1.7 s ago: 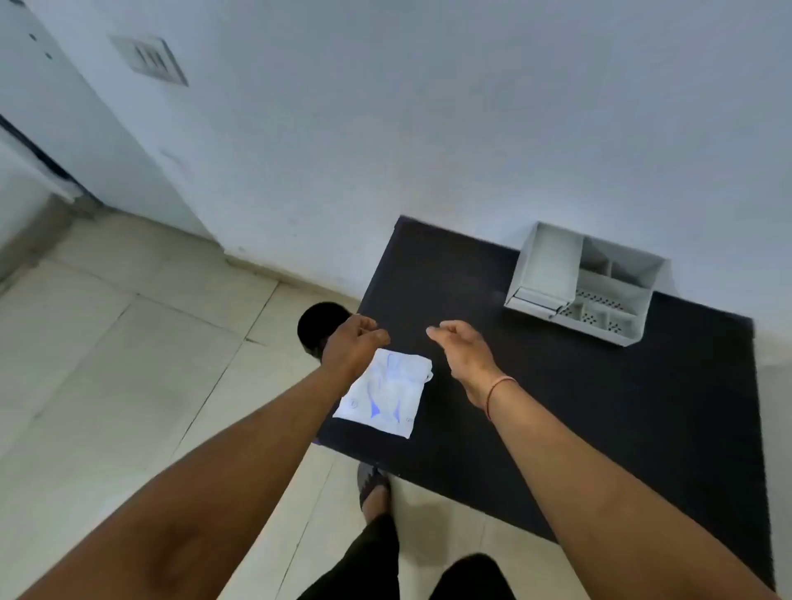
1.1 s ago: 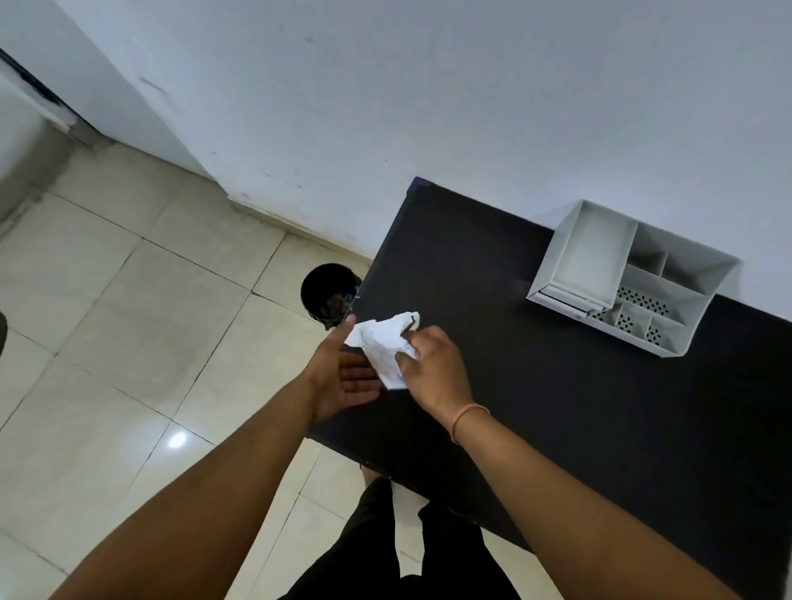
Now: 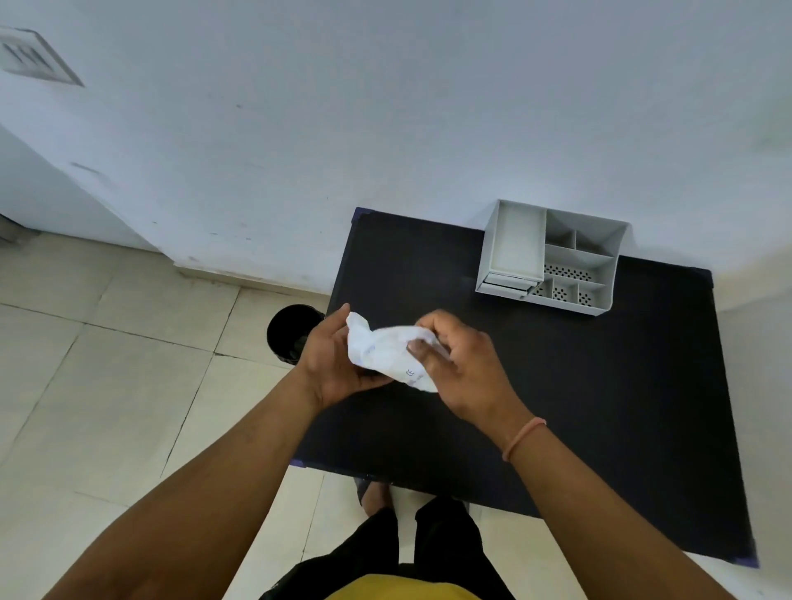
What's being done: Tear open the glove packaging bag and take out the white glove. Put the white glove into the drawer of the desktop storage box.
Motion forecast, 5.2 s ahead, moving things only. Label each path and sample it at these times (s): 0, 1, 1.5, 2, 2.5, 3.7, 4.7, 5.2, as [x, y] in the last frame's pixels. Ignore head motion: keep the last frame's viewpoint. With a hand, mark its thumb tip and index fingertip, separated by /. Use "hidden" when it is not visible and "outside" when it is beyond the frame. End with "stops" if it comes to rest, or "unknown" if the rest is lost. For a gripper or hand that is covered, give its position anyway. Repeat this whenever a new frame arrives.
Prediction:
white glove packaging bag with blue print: [394, 353] [455, 380] [460, 370] [446, 382] [431, 396] [385, 360] stops
white glove: hidden hidden hidden hidden hidden [499, 334] [557, 352] [576, 347]
left hand: [352, 309]/[383, 326] [419, 372]/[427, 348] [416, 354]/[428, 337] [412, 361]/[428, 349] [408, 362]/[416, 363] [456, 326]/[471, 350] [560, 339]/[546, 333] [535, 291]/[536, 308]
right hand: [416, 336]/[417, 335] [488, 360]/[497, 368] [554, 357]/[513, 366] [487, 391]/[466, 379] [465, 399]/[475, 415] [508, 374]/[508, 352] [582, 357]/[567, 347] [586, 349]/[587, 346]

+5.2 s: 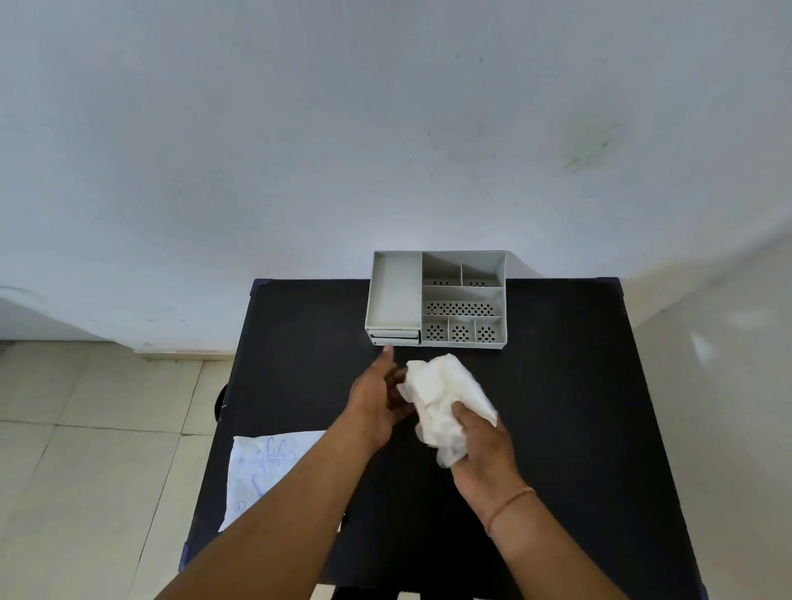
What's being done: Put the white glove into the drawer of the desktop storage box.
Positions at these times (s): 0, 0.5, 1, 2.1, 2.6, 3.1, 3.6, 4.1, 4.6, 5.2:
white glove: [445, 402] [454, 387] [446, 401] [386, 358] [379, 357] [390, 360] [392, 356] [393, 357] [394, 343] [407, 345]
small grey storage box drawer: [396, 341] [401, 340] [400, 341] [390, 366] [389, 367] [395, 368] [395, 365] [397, 365] [398, 351] [404, 355]
left hand: [396, 348]/[406, 364] [393, 344]/[392, 341] [393, 349]/[395, 347] [377, 396]/[386, 392] [371, 391]/[381, 386] [372, 390]/[380, 382] [367, 363]/[374, 364] [380, 370]/[375, 340] [396, 370]/[398, 360] [382, 350]/[392, 347]
right hand: [452, 405]/[459, 398] [452, 390]/[450, 385] [445, 402]/[445, 400] [394, 366]/[397, 359] [392, 356]/[393, 361] [418, 382]/[418, 376] [408, 410]/[405, 377] [409, 398]/[409, 361] [407, 376]/[417, 345] [408, 359]/[413, 338]

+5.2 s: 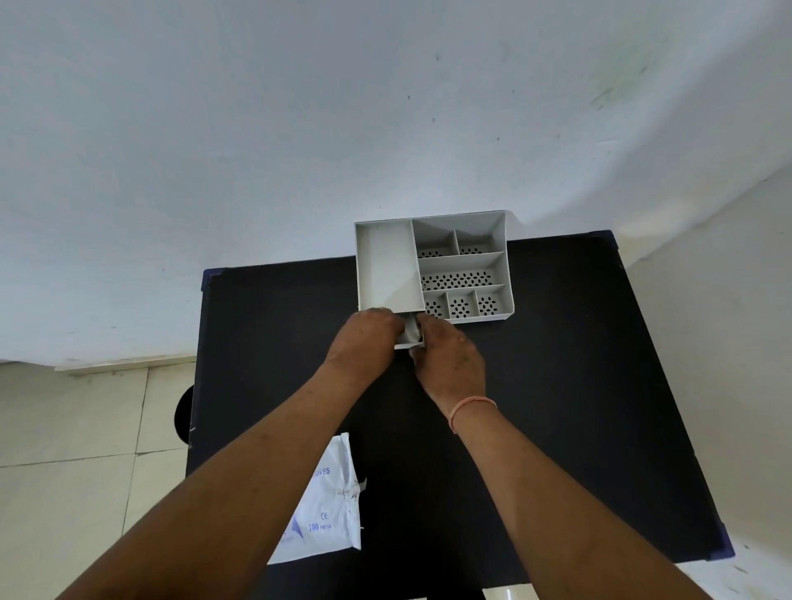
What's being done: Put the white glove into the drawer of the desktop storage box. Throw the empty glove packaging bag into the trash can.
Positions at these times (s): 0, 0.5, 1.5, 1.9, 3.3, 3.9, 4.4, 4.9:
white glove packaging bag with blue print: [322, 507] [322, 507] [322, 507] [322, 507] [322, 507] [322, 507] [322, 507] [272, 508]
small grey storage box drawer: [406, 340] [395, 334] [396, 323] [397, 323] [389, 324] stops
left hand: [382, 339]/[392, 333] [385, 326]/[342, 312] [386, 321]/[359, 312] [388, 325]/[386, 319] [360, 328]/[365, 324] [357, 331]/[365, 324] [300, 413]/[303, 406] [272, 511]/[262, 478]
right hand: [416, 345]/[417, 321] [415, 341]/[430, 314] [412, 319]/[423, 304] [408, 319]/[423, 309] [404, 319]/[426, 308] [406, 319]/[436, 301] [350, 405]/[354, 384] [306, 509]/[309, 467]

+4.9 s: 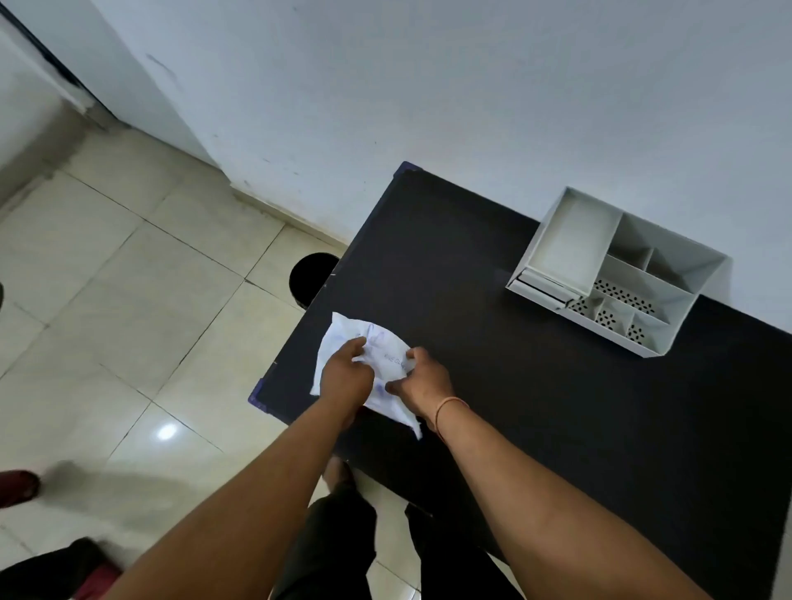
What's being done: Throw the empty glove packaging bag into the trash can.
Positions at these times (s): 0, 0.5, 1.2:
white glove packaging bag with blue print: [371, 365] [272, 298] [253, 222]
left hand: [364, 369]/[366, 341] [262, 307]/[278, 287] [219, 224]/[237, 215]
right hand: [389, 385]/[403, 359] [267, 298]/[271, 294] [260, 238]/[266, 231]

